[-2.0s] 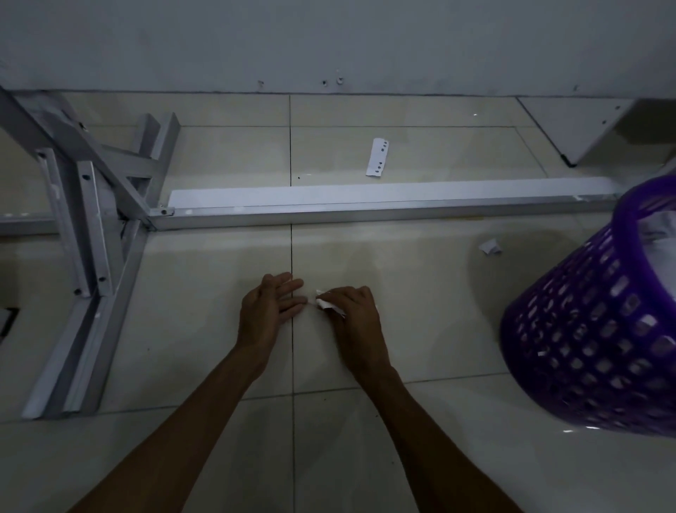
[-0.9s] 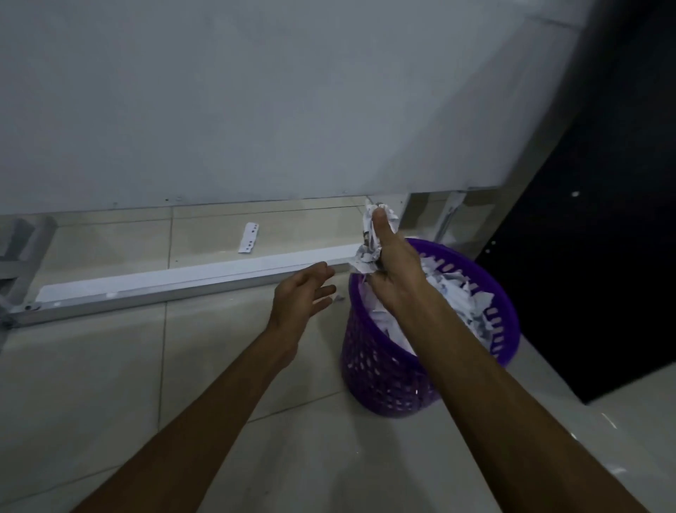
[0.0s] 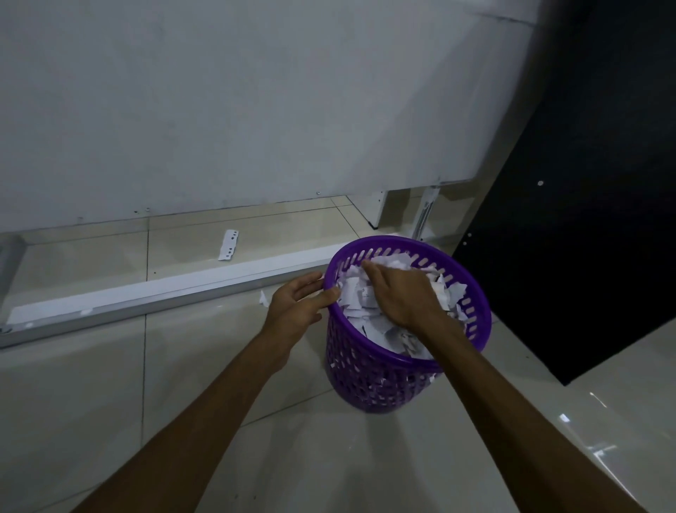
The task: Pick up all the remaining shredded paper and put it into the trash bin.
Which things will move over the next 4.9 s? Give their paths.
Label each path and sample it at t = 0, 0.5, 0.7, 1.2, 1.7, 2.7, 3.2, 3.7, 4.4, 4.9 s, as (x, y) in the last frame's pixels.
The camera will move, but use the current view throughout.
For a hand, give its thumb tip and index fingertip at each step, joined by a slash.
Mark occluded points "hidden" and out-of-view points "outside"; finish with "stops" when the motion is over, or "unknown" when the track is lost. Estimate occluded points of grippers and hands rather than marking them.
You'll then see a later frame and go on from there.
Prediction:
small white paper scrap: (263, 299) (263, 299) (263, 299) (263, 299) (263, 299) (236, 300) (256, 300) (252, 303) (277, 259) (412, 209)
left hand: (340, 287)/(323, 273) (348, 288)/(318, 273) (352, 289)/(321, 275) (373, 293)/(354, 276) (354, 266)/(347, 261) (240, 309)/(235, 302) (252, 312)/(259, 303) (247, 318)/(258, 313) (278, 277)/(286, 269) (380, 230)/(385, 224)
right hand: (369, 257)/(366, 268) (368, 274)/(359, 265) (378, 263)/(365, 258) (400, 265)/(391, 265) (408, 232)/(401, 255) (296, 298)/(316, 279) (262, 315)/(282, 295) (266, 313)/(261, 310) (289, 271)/(291, 267) (410, 223)/(413, 216)

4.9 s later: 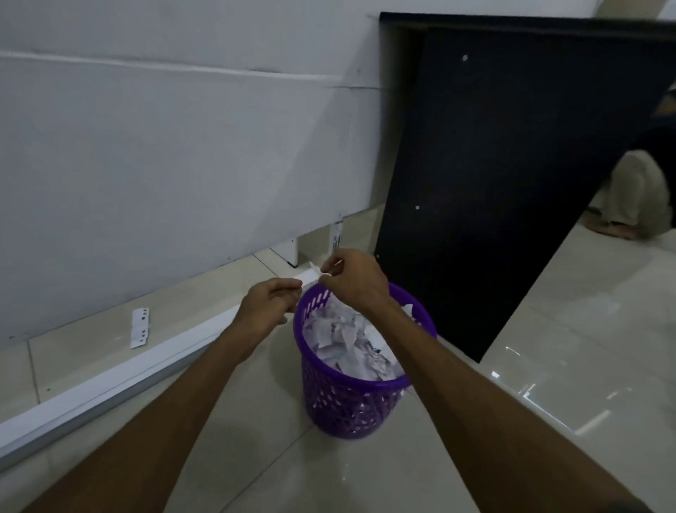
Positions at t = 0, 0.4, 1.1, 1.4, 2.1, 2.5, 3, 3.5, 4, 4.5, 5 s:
small white paper scrap: (320, 272) (349, 288) hidden hidden hidden hidden hidden hidden hidden hidden hidden
white paper strip with black dots: (139, 328) (139, 328) (139, 328) (139, 328) (141, 324) (168, 327) (170, 328) (211, 324) (258, 279) (343, 310) hidden
left hand: (298, 290)/(301, 282) (308, 301)/(311, 288) (173, 358)/(178, 350) (158, 357)/(154, 347) (165, 345)/(146, 342) (155, 351)/(147, 345) (148, 342)/(145, 342) (191, 328)/(196, 332) (241, 271)/(247, 277) (327, 299)/(325, 288) (312, 296)/(314, 282)
right hand: (322, 276)/(324, 269) (339, 287)/(340, 280) (214, 356)/(214, 353) (209, 368)/(206, 366) (223, 375)/(218, 374) (226, 376)/(221, 374) (227, 372)/(222, 371) (218, 341)/(241, 305) (255, 281)/(259, 281) (351, 303)/(360, 307) (351, 301)/(377, 282)

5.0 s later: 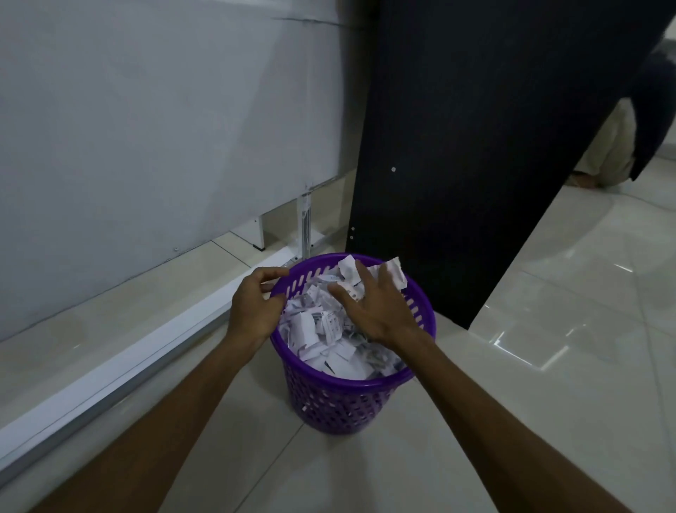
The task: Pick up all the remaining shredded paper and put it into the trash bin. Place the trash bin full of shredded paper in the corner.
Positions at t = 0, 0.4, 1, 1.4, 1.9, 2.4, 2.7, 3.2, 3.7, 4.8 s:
purple perforated trash bin: (346, 343) (346, 343) (346, 343) (346, 343) (346, 343) (346, 343) (346, 343) (346, 343) (346, 343) (331, 257)
left hand: (283, 286)/(284, 268) (276, 287)/(284, 271) (270, 289)/(265, 275) (267, 288)/(257, 272) (266, 293)/(260, 284) (275, 275)/(263, 273) (280, 227)/(268, 230) (284, 142)/(273, 154) (294, 176)/(284, 191) (288, 208)/(285, 211)
right hand: (332, 286)/(358, 260) (329, 294)/(340, 272) (308, 322)/(319, 295) (337, 286)/(342, 296) (389, 276)/(404, 287) (398, 235)/(399, 268) (412, 190)/(414, 229) (414, 92)/(417, 151) (384, 159)/(383, 188) (363, 195)/(372, 206)

